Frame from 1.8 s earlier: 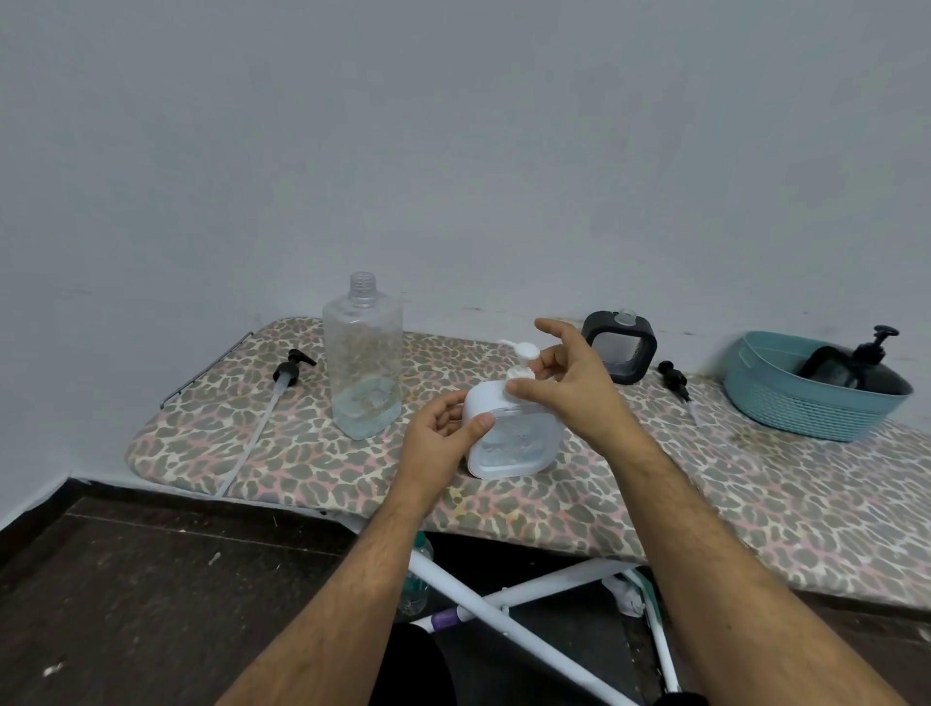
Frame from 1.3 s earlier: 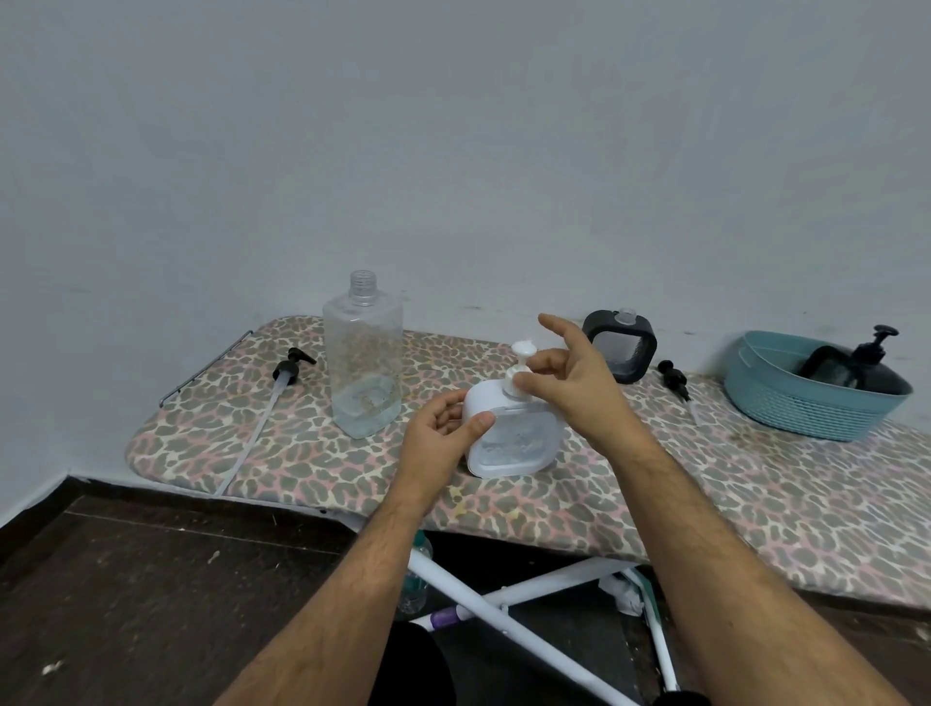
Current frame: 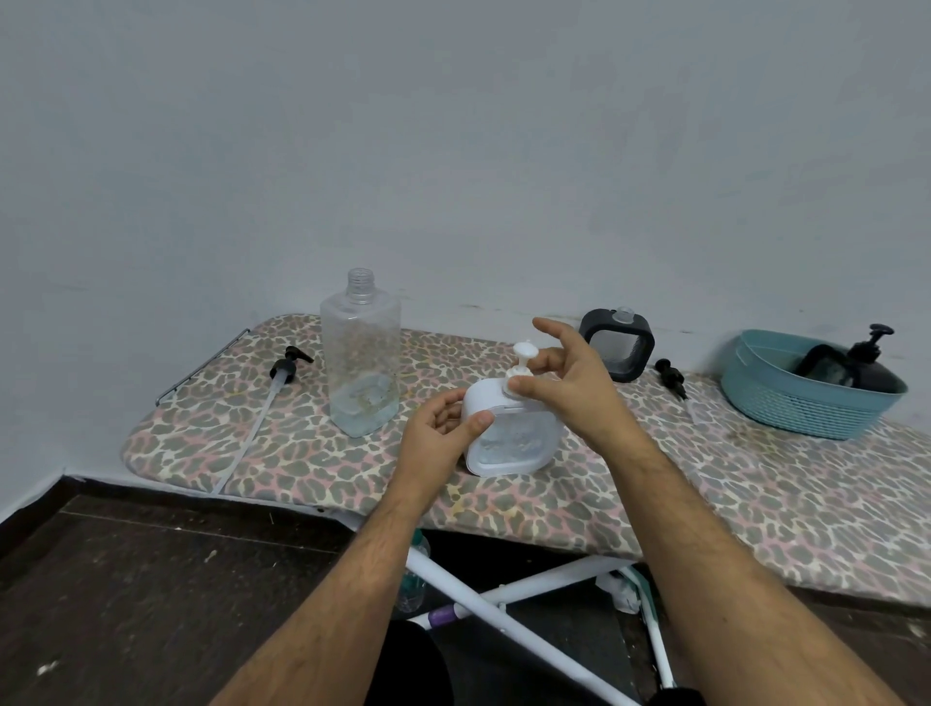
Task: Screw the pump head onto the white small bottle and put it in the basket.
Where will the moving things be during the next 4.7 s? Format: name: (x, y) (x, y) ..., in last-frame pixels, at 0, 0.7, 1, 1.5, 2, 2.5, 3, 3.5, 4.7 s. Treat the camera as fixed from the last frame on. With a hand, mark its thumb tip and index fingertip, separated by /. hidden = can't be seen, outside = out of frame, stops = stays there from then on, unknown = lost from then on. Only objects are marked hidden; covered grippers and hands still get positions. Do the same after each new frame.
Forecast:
small white bottle: (512, 428) (513, 428) (510, 430) (513, 431) (507, 432) (510, 432) (512, 429) (592, 424) (833, 339)
white pump head: (522, 361) (523, 364) (522, 362) (522, 363) (521, 365) (521, 362) (520, 367) (607, 354) (860, 285)
left hand: (493, 413)/(475, 391) (495, 412)/(474, 391) (487, 414)/(474, 392) (486, 414)/(475, 392) (487, 415)/(475, 395) (484, 412)/(475, 392) (494, 413)/(472, 395) (564, 391)/(568, 386) (825, 297)/(799, 300)
right hand: (509, 384)/(531, 319) (510, 387)/(529, 321) (499, 385)/(537, 310) (510, 392)/(516, 324) (505, 385)/(528, 333) (510, 387)/(536, 334) (546, 431)/(541, 386) (628, 437)/(634, 399) (835, 340)/(873, 330)

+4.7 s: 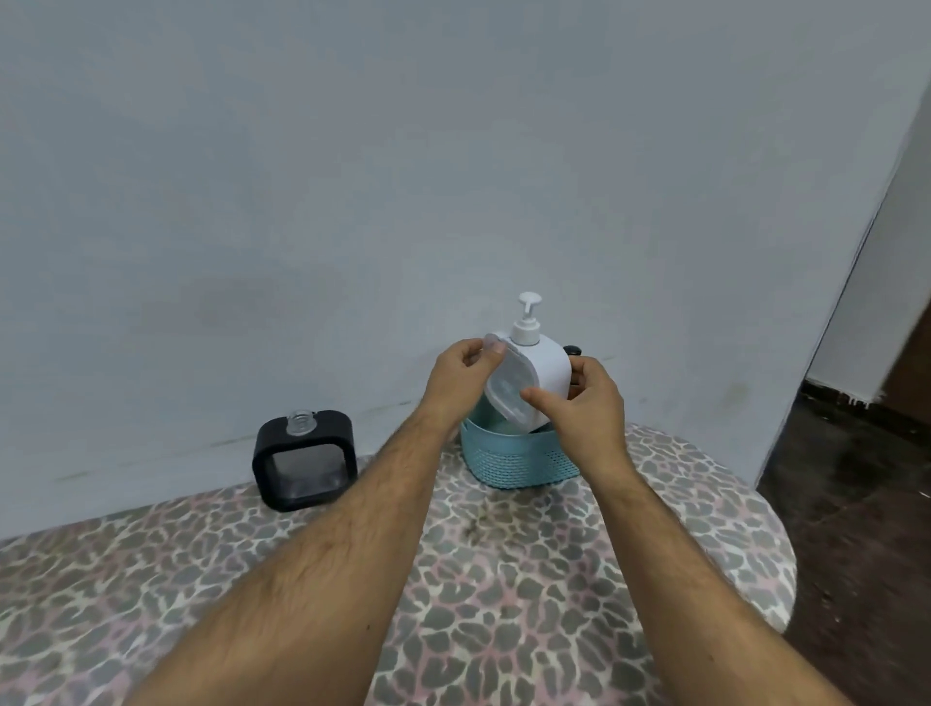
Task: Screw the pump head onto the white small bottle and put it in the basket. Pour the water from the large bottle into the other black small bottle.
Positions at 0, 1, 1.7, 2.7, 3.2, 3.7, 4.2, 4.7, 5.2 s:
small white bottle: (525, 381) (526, 412) stops
white pump head: (528, 317) (537, 373) stops
small black bottle with clear window: (305, 460) (305, 460) (305, 460) (305, 460) (305, 459) (301, 467) (204, 580) outside outside
left hand: (502, 340)/(490, 342) (521, 388)/(512, 404) (516, 378)/(508, 357) (230, 582)/(212, 529) (269, 488)/(245, 442) (276, 497)/(261, 442) (151, 630)/(126, 541) outside outside
right hand: (522, 388)/(554, 363) (530, 415)/(551, 402) (532, 412)/(541, 408) (305, 564)/(332, 517) (322, 473)/(362, 403) (316, 475)/(341, 424) (222, 597)/(262, 518) outside/(124, 634) outside/(140, 668)

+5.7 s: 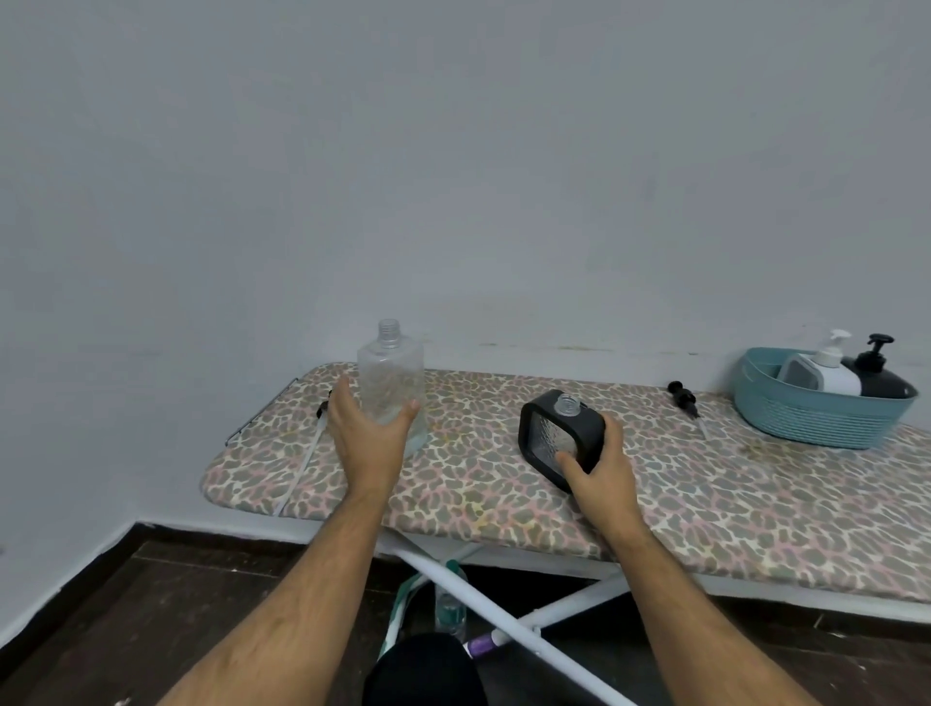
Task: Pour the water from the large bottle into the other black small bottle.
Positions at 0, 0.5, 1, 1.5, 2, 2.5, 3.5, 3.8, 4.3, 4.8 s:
large clear bottle: (391, 389) (426, 387) (488, 393) (490, 392) (492, 389) (492, 385) (492, 379) stops
left hand: (418, 400)/(343, 377) (442, 417)/(407, 392) (471, 423)/(474, 373) (457, 429)/(488, 376) (457, 422)/(491, 374) (450, 413)/(493, 369) (454, 399)/(497, 363) stops
right hand: (560, 452)/(589, 411) (559, 457)/(587, 431) (562, 455)/(601, 424) (563, 455)/(600, 433) stops

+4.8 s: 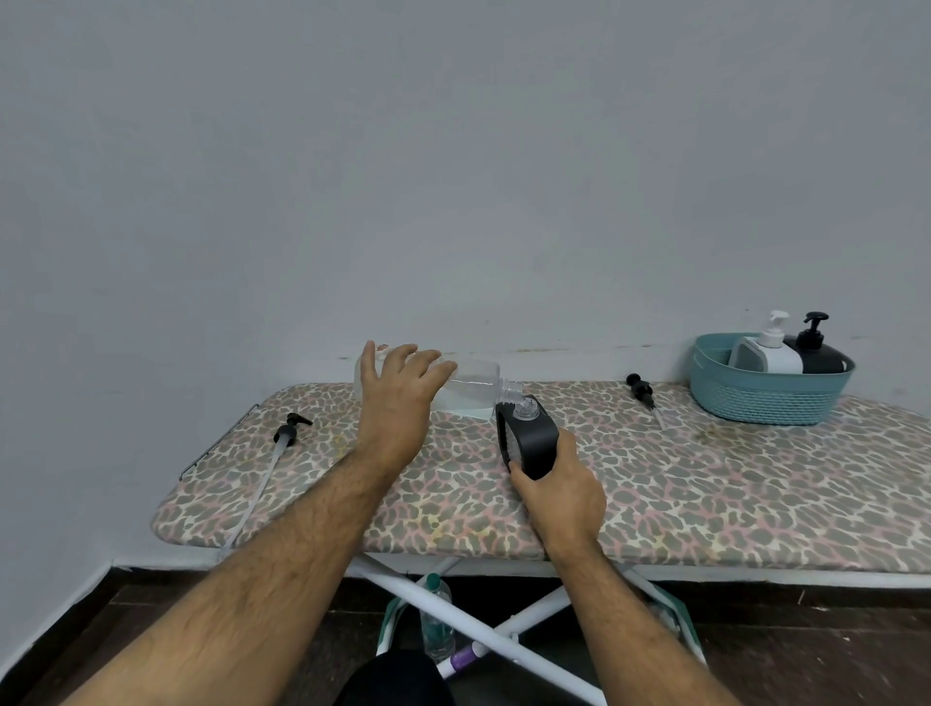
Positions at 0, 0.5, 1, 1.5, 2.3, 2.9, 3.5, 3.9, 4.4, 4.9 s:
large clear bottle: (441, 384) (440, 382) (440, 380) (441, 378) (442, 374) (439, 392) (394, 390) (334, 408) stops
left hand: (401, 409)/(443, 370) (398, 408)/(444, 369) (400, 404)/(444, 367) (400, 402)/(445, 365) (398, 397)/(447, 362) (405, 425)/(440, 377) (401, 418)/(376, 384) (360, 423)/(322, 402) (355, 437)/(303, 418) (423, 454)/(413, 449)

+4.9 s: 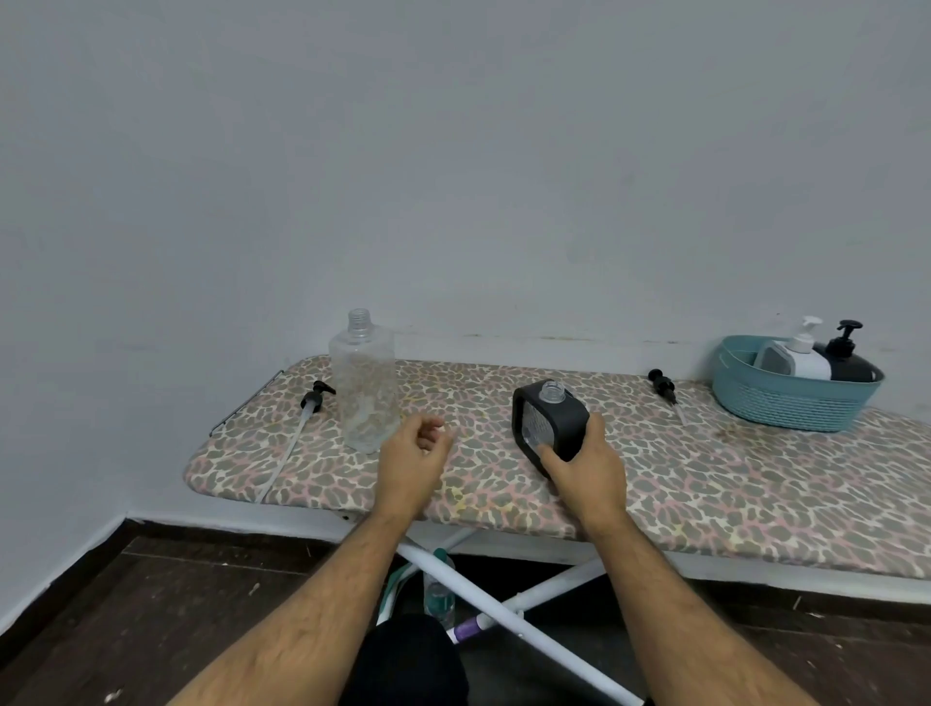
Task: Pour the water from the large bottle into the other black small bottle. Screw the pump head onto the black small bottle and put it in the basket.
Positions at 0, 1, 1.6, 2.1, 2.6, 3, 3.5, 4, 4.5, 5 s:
black pump head with short tube: (663, 386) (663, 386) (653, 374) (644, 377) (621, 351) (624, 295) (576, 340) (567, 368) stops
left hand: (452, 428)/(443, 423) (561, 425)/(534, 395) (561, 427)/(540, 389) (562, 427)/(541, 392) (561, 408)/(536, 385) (548, 404)/(530, 382) stops
right hand: (541, 444)/(572, 420) (620, 411)/(613, 377) (658, 383)/(649, 371) (650, 385)/(648, 381) (618, 346)/(629, 343) (614, 297)/(631, 290) (567, 351)/(578, 338) (559, 385)/(580, 358) (558, 375)/(580, 337) (554, 374)/(594, 321)

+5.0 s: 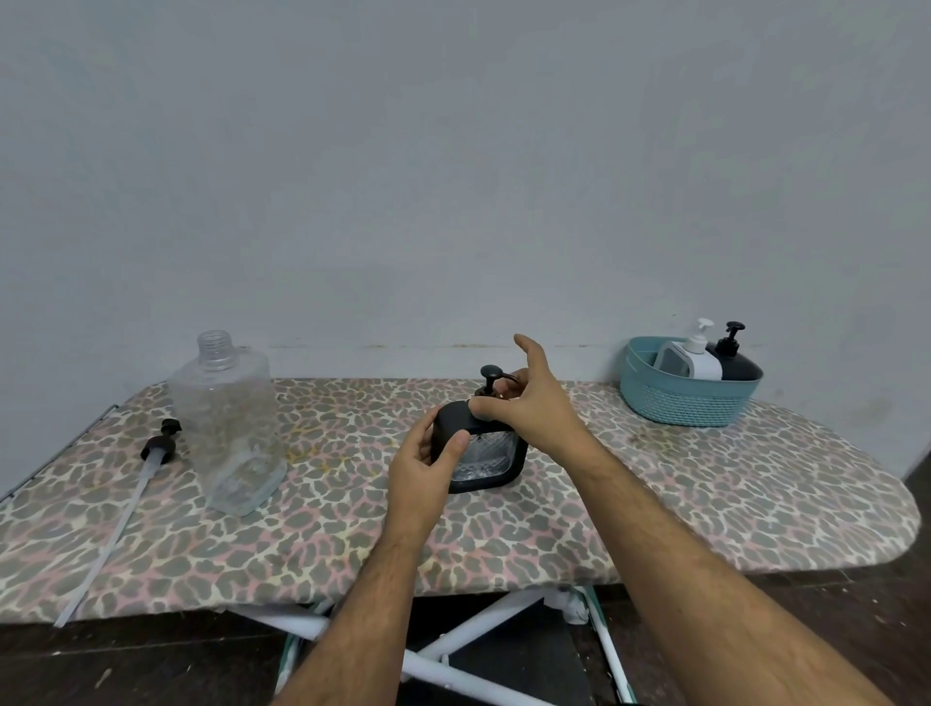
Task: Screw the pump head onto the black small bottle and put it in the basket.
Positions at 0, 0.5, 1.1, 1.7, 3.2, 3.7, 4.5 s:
small black bottle with clear window: (480, 445) (478, 446) (479, 446) (479, 446) (478, 448) (479, 447) (510, 453)
black pump head with short tube: (489, 387) (487, 393) (486, 392) (488, 393) (487, 393) (490, 393) (513, 397)
left hand: (464, 432)/(439, 406) (465, 432)/(439, 405) (465, 431)/(440, 404) (464, 432)/(440, 405) (464, 435)/(440, 409) (464, 434)/(439, 410) (476, 433)/(471, 424)
right hand: (472, 398)/(512, 334) (484, 400)/(504, 339) (480, 406)/(504, 343) (480, 409)/(510, 344) (473, 414)/(476, 397) (472, 412)/(477, 396) (538, 476)/(550, 441)

